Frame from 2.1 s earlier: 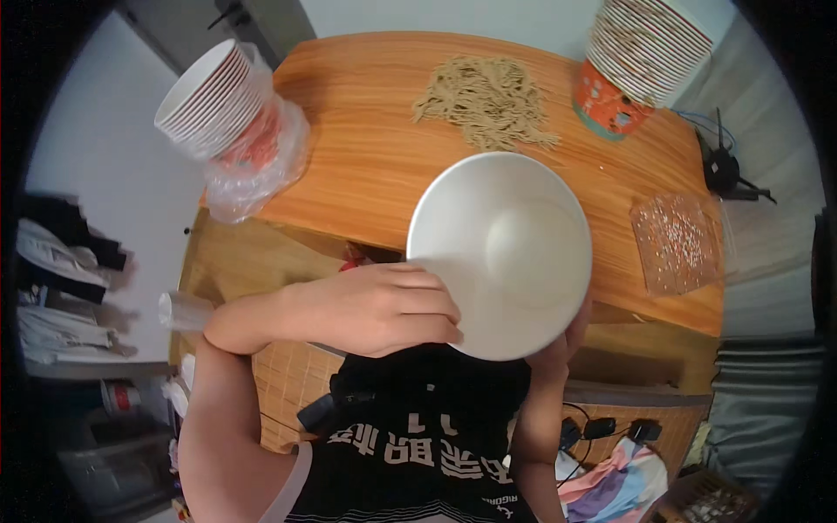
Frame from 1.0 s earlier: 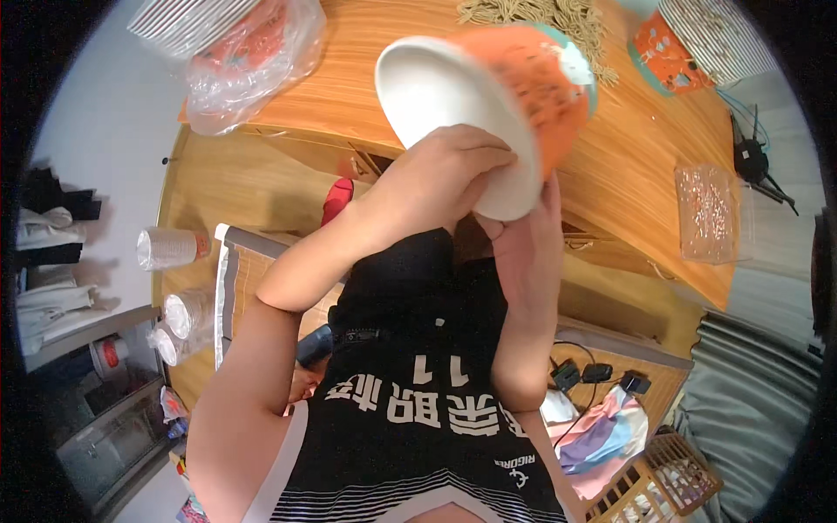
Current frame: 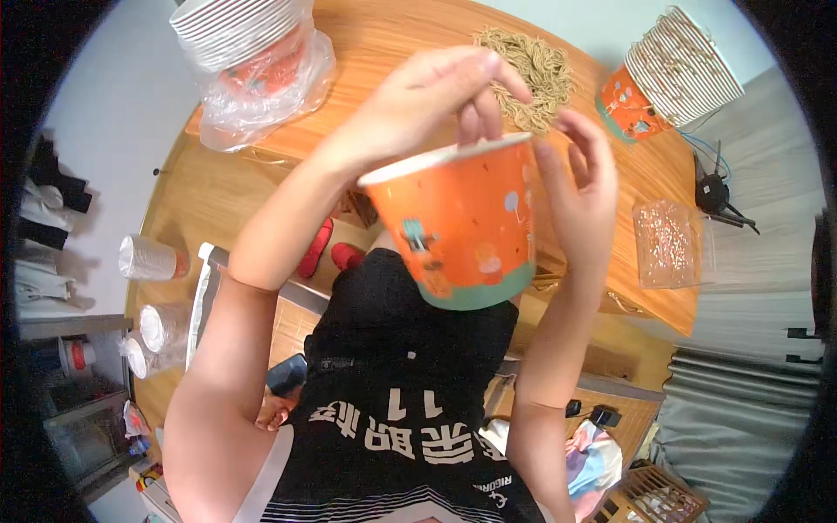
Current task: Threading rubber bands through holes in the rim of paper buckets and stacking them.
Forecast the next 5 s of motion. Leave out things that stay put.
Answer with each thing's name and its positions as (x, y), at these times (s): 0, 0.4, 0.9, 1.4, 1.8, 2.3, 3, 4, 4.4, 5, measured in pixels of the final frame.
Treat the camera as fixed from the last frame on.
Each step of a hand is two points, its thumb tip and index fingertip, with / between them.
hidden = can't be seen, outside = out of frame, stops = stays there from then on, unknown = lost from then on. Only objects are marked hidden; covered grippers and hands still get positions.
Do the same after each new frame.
orange paper bucket: (458, 220) (453, 300) (453, 304) (472, 222) (501, 144) (517, 132) (522, 159) (547, 171) (529, 159) (537, 153)
left hand: (495, 62)/(521, 98) (394, 226)/(409, 243) (433, 348)/(442, 269) (427, 261)/(412, 112) (415, 67)/(472, 81) (474, 184)/(438, 74) (480, 224)/(460, 96) (482, 234)/(448, 126) (457, 215)/(435, 126) (541, 57)/(543, 47)
right hand: (545, 141)/(559, 117) (414, 287)/(410, 268) (488, 271)/(485, 246) (526, 274)/(580, 193) (553, 158)/(598, 111) (633, 166)/(612, 130) (575, 140)/(568, 144) (598, 154)/(594, 146) (701, 232)/(701, 230) (592, 246)/(611, 230)

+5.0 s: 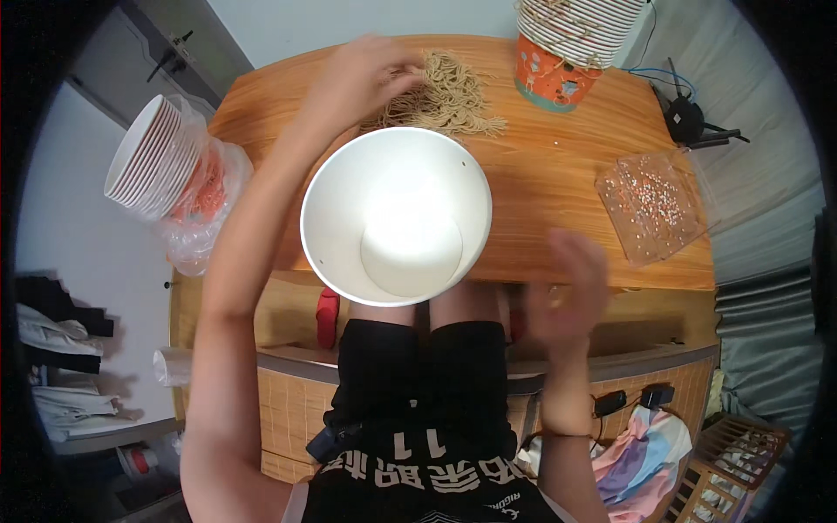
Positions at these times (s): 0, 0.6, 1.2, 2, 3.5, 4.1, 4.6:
orange paper bucket: (396, 217) (396, 217) (406, 190) (431, 173) stops
tan string: hidden (416, 29) hidden (352, 348) (384, 330) (377, 335) hidden
left hand: (415, 80)/(413, 67) outside/(420, 3) unknown
right hand: (535, 265)/(545, 242) (436, 314)/(439, 278) (405, 280)/(399, 239) (394, 374)/(396, 325) (403, 340)/(404, 326) (394, 336)/(384, 327) (418, 329)/(429, 326)

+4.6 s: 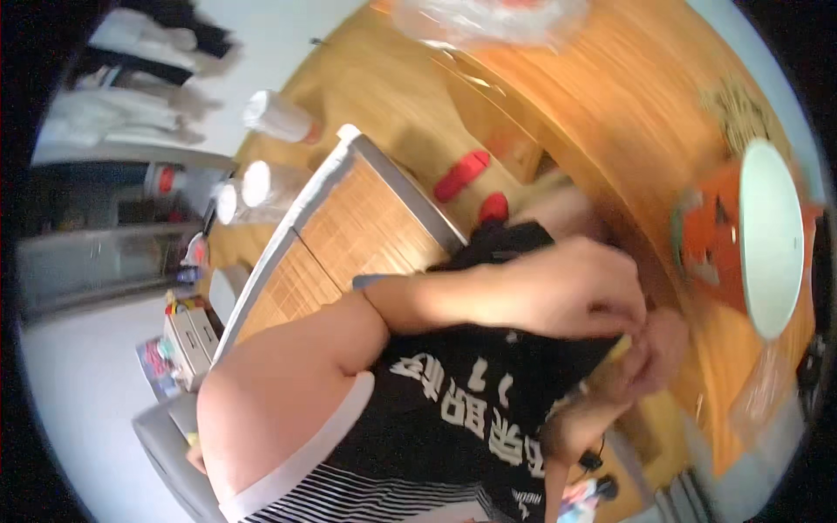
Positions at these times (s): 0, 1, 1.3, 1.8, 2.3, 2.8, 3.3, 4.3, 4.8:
tan string: hidden hidden hidden (705, 221) (715, 230) (717, 231) (707, 234) (689, 240) (679, 252)
left hand: (625, 334)/(626, 322) (647, 381)/(658, 368) (652, 345)/(663, 350) (685, 224)/(686, 214) (701, 238)/(704, 225) (697, 236)/(700, 220) (690, 167)/(691, 204) (687, 205)/(682, 197) (692, 241)/(693, 232)
right hand: (641, 334)/(636, 331) (672, 381)/(667, 367) (696, 350)/(668, 356) (770, 236)/(760, 219) (737, 260)/(733, 231) (747, 243)/(747, 231) (702, 247)/(704, 238) (672, 263)/(664, 239) (636, 236)/(650, 230)

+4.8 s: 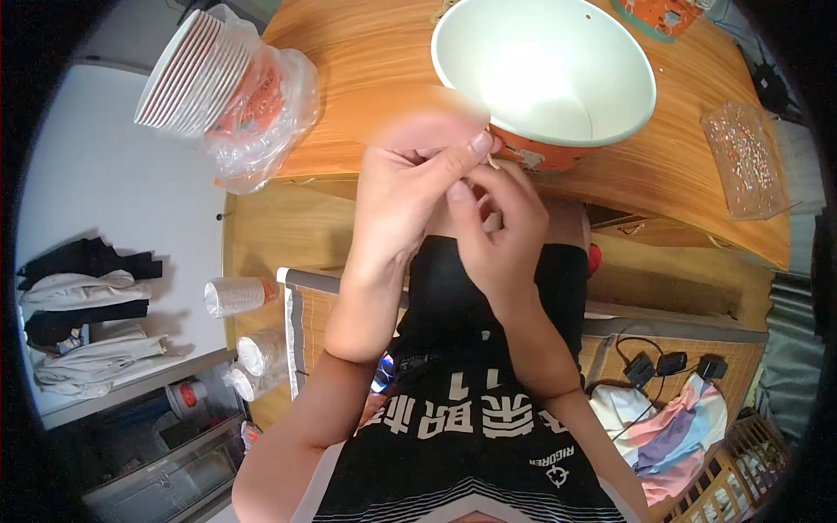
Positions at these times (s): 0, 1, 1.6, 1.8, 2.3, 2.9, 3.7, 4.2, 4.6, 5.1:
tan string: (492, 157) (493, 126) (491, 108) (474, 205) (479, 193) (514, 111) (511, 99) (530, 99) stops
left hand: (475, 142)/(476, 132) (472, 133)/(478, 125) (473, 131)/(482, 124) (494, 112)/(500, 108) (490, 88)/(488, 82) (510, 130)/(506, 114) (505, 120)/(499, 107) (509, 117)/(510, 104) (510, 118)/(511, 106) (513, 126)/(516, 111)
right hand: (453, 183)/(460, 167) (492, 166)/(507, 139) (479, 162)/(482, 149) (489, 139)/(499, 122) (550, 114)/(535, 106) (532, 148)/(537, 140) (519, 91)/(517, 78) (547, 141)/(553, 124) (540, 123)/(545, 124) (539, 119)/(546, 122)

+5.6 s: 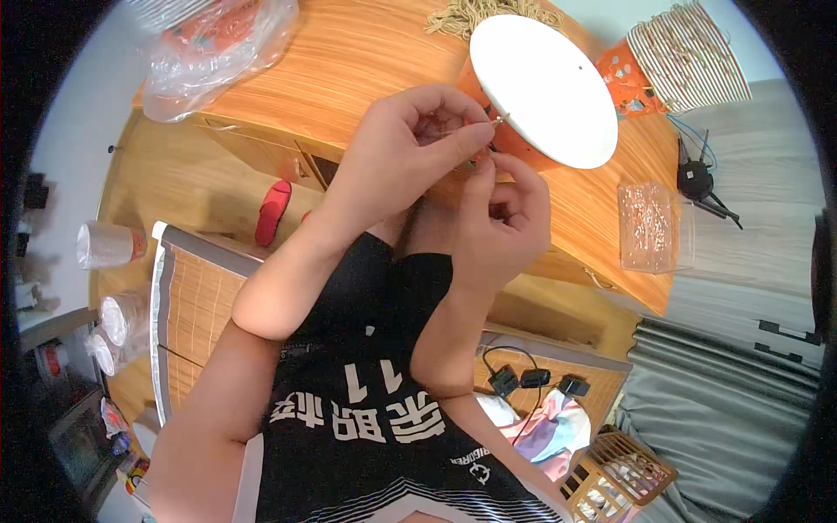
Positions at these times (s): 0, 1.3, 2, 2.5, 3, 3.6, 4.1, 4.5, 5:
orange paper bucket: (539, 94) (539, 94) (539, 94) (539, 94) (530, 87) (513, 89) (489, 89) stops
tan string: (497, 126) (500, 123) (507, 127) (497, 126) (492, 120) (487, 118) (498, 148) (473, 151) (494, 157)
left hand: (482, 139)/(481, 127) (481, 136)/(484, 119) (481, 137)/(485, 119) (478, 130)/(476, 117) (465, 123)/(465, 112) (465, 93)/(485, 78) (491, 120)/(505, 112) (480, 113)/(498, 102) (481, 113)/(502, 102)
right hand: (481, 159)/(494, 157) (519, 143)/(514, 126) (520, 142)/(521, 128) (512, 139)/(511, 124) (506, 140)/(514, 113) (499, 149)/(526, 136) (396, 185)/(434, 161) (446, 193)/(488, 175) (491, 188)/(499, 188)

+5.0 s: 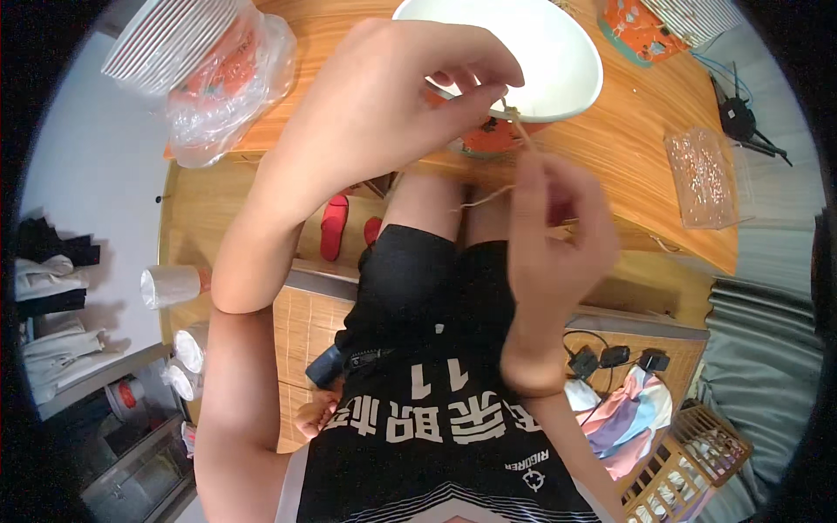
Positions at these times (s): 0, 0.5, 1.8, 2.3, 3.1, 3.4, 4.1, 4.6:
orange paper bucket: (504, 65) (504, 65) (494, 69) (495, 71) (487, 69) (484, 67) (500, 76) (500, 76)
tan string: (522, 132) (537, 94) (523, 93) (546, 97) (548, 88) (552, 97) (559, 100) (547, 110)
left hand: (495, 90)/(513, 73) (471, 102)/(494, 79) (487, 129)/(500, 118) (499, 115)/(508, 94) (477, 124)/(485, 108) (469, 122)/(482, 104) (516, 127)/(529, 110) (480, 121)/(486, 107)
right hand: (528, 164)/(536, 163) (567, 99)/(576, 93) (555, 89)/(556, 76) (583, 84)/(577, 64) (582, 80)/(577, 61) (594, 91)/(591, 74) (590, 92)/(587, 76) (598, 93)/(591, 85)

